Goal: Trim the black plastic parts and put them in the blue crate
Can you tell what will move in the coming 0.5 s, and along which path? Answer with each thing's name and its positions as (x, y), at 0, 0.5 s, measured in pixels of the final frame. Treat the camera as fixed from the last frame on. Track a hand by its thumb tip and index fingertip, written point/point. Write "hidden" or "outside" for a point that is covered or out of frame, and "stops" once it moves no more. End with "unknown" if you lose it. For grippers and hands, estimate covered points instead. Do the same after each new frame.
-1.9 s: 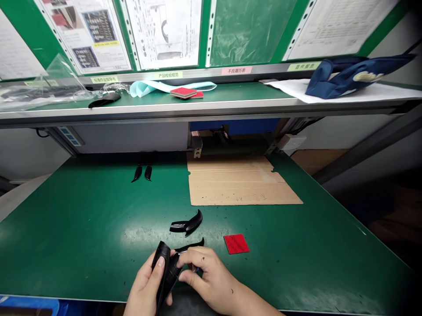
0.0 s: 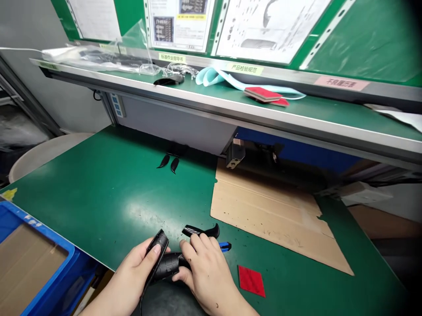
pair of curved black plastic parts: (162, 260) (168, 275)
blue and black utility knife: (221, 248) (227, 266)
left hand: (162, 242)/(169, 244) (169, 258)/(175, 265)
right hand: (171, 269)/(182, 253) (174, 281)/(189, 280)

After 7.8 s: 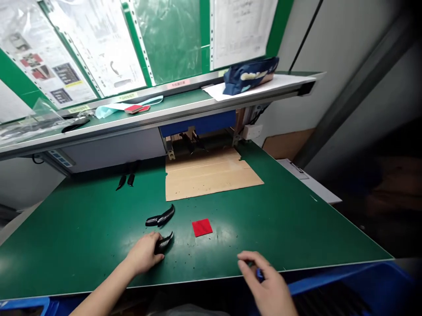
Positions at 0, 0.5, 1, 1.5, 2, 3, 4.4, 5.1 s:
pair of curved black plastic parts: (164, 242) (145, 241) (123, 238) (111, 230) (115, 231) (121, 222) (121, 219) (115, 218)
blue and black utility knife: (259, 274) (148, 260) (134, 255) (137, 237) (167, 211) hidden (165, 221) (141, 231)
right hand: (240, 262)/(238, 259) (143, 263)/(142, 252) (126, 252)/(125, 244) (131, 242)/(134, 233) (129, 240)/(149, 237) (133, 226)/(147, 237) (130, 233)/(145, 242) (122, 236)/(134, 231)

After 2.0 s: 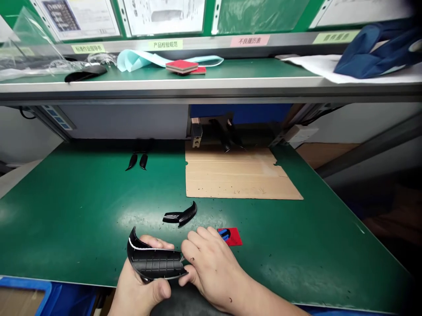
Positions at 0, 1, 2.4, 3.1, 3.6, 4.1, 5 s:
pair of curved black plastic parts: (154, 261) (162, 247) (158, 237) (150, 236) (128, 256) (55, 291) outside
blue and black utility knife: (222, 236) hidden (216, 248) (188, 260) (182, 248) (128, 261) (45, 248)
left hand: (166, 287)/(158, 245) (170, 267)/(164, 238) (163, 247)/(158, 224) (153, 243)/(148, 223) (132, 268)/(128, 241) (54, 307)/(61, 273) outside
right hand: (177, 280)/(190, 262) (190, 267)/(195, 270) (173, 262)/(184, 266) (164, 269)/(173, 253) (151, 283)/(157, 272) (90, 309)/(102, 294) outside/(24, 284)

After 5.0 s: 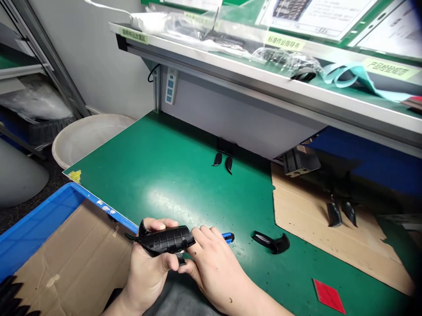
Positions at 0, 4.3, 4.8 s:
blue and black utility knife: (224, 239) (221, 257) (294, 296)
left hand: (177, 259)/(160, 229) (119, 262)/(122, 260) (307, 268)/(305, 252)
right hand: (176, 270)/(186, 256) (212, 254)/(215, 259) unknown

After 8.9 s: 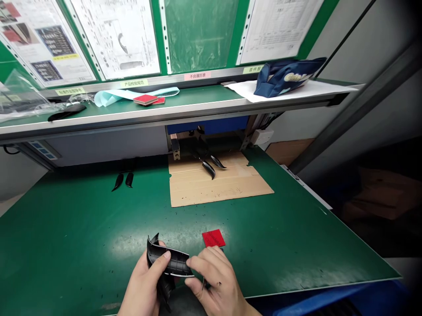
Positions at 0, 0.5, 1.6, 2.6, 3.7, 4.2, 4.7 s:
blue and black utility knife: (205, 281) (208, 282) (227, 258) (227, 253) (227, 258) (220, 254) (223, 257)
right hand: (189, 280)/(187, 265) (188, 281)/(193, 276) (190, 291)/(189, 267) (191, 286)/(192, 260) (190, 282)/(191, 263) (188, 274)/(185, 264) (187, 271)/(192, 269)

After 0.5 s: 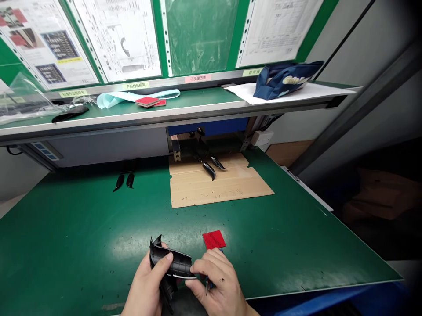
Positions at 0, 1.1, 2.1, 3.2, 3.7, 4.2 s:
blue and black utility knife: (209, 282) (227, 258) (228, 253) (227, 258) (220, 254) (224, 257)
right hand: (189, 280)/(194, 276) (191, 290)/(190, 267) (192, 285)/(193, 260) (191, 281)/(191, 263) (189, 273)/(185, 264) (188, 270)/(192, 269)

